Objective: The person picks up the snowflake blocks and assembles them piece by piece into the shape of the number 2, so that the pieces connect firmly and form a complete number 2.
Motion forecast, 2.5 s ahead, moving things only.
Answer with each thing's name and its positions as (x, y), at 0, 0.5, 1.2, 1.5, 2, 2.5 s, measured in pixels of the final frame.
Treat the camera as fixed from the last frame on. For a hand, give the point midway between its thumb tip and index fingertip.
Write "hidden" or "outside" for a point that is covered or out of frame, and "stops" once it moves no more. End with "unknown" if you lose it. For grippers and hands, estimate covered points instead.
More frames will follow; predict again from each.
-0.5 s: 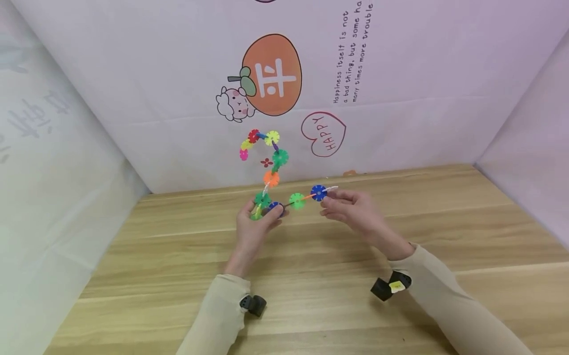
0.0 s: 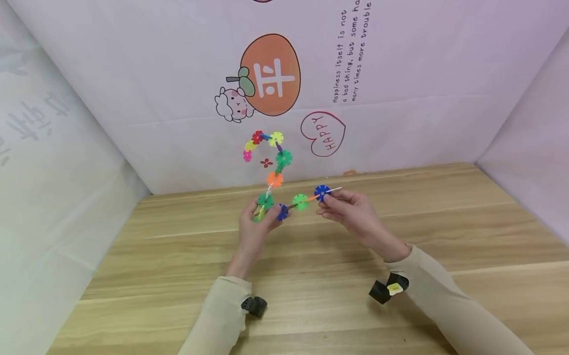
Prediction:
multicolored snowflake block chain: (275, 181) (275, 181) (279, 188) (280, 189) (285, 193) (290, 208)
pink and yellow snowflake block piece: (249, 152) (242, 155) (236, 212) (233, 238) stops
left hand: (282, 204) (277, 204) (281, 206) (284, 204) (286, 209) (290, 228)
right hand: (329, 200) (334, 195) (334, 196) (334, 197) (337, 203) (343, 224)

